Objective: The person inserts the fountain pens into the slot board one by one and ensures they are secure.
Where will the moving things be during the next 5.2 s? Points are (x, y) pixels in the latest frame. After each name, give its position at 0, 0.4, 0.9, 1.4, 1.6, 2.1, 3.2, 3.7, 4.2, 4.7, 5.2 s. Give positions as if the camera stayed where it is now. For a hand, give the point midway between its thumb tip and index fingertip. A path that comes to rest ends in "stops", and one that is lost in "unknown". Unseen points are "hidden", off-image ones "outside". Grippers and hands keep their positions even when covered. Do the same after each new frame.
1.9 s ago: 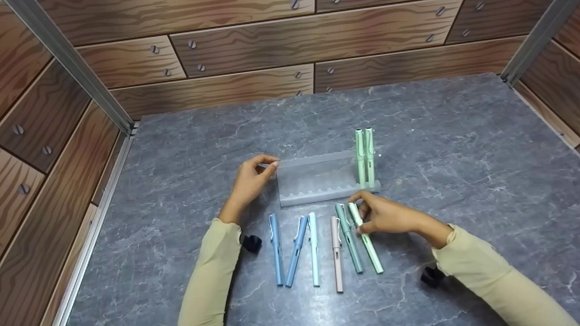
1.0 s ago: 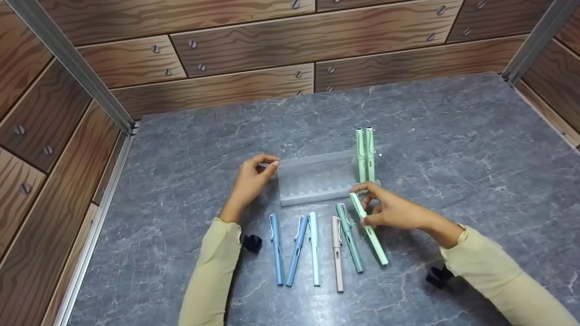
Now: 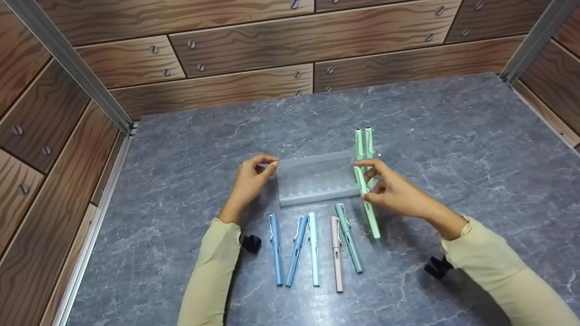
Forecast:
light green fountain pen: (367, 203) (365, 186) (361, 176) (358, 170) (357, 168) (356, 161) (352, 161) stops
right hand: (364, 186) (365, 171) (363, 162) (362, 157) (362, 155) (362, 150) (358, 151) stops

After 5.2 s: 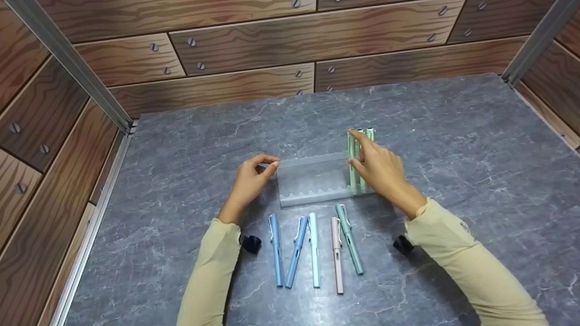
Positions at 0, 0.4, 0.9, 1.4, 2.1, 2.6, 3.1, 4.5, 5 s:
right hand: (355, 151) (354, 150) (353, 153) (352, 170) (351, 197) (349, 215) (349, 218) (344, 219) (345, 220)

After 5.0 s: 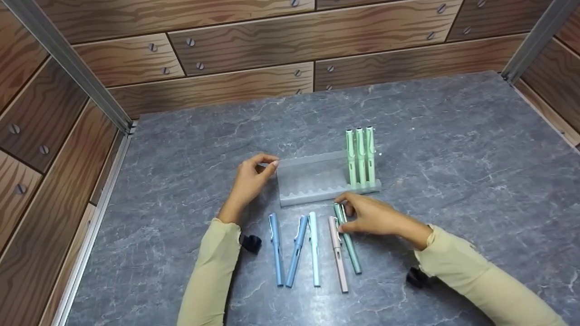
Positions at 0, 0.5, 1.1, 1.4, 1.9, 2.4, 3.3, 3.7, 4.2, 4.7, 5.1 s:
dark green fountain pen: (348, 238) (352, 238) (354, 235) (359, 228) (356, 223) (340, 236) stops
right hand: (345, 219) (347, 219) (348, 215) (351, 208) (354, 200) (350, 205) (335, 215) (332, 215) stops

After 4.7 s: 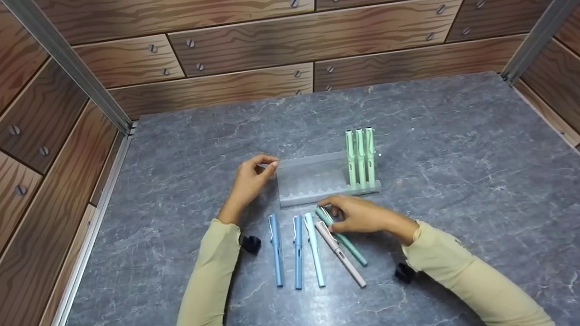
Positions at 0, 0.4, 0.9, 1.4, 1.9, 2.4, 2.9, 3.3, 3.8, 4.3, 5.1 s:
dark green fountain pen: (343, 237) (344, 236) (346, 236) (348, 227) (349, 213) (350, 189) (348, 174) (349, 166) (346, 161) stops
right hand: (330, 220) (331, 220) (332, 220) (336, 209) (340, 194) (347, 169) (347, 156) (348, 149) (348, 146) (348, 146) (344, 152)

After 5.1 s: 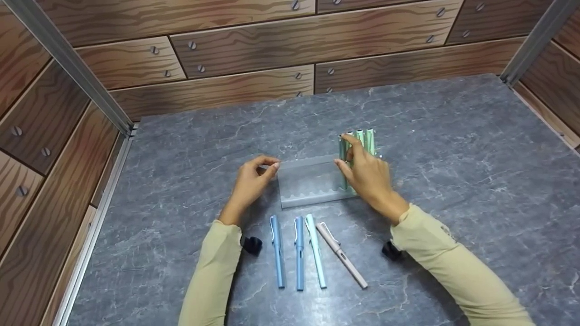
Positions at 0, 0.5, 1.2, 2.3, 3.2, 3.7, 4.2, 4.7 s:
right hand: (345, 153) (346, 153) (344, 153) (335, 199) (333, 232) stops

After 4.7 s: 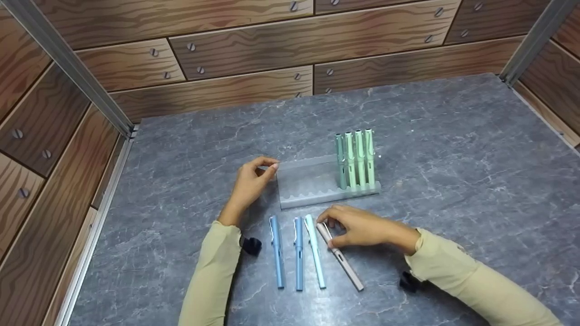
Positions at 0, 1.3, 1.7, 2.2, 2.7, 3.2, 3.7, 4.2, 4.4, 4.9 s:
pale pink fountain pen: (341, 257) (338, 256) (340, 255) (343, 251) (346, 245) (349, 233) (354, 220) (348, 205) (345, 200) (343, 191)
right hand: (330, 236) (326, 237) (326, 237) (329, 233) (333, 225) (339, 212) (343, 201) (341, 187) (340, 180) (339, 170)

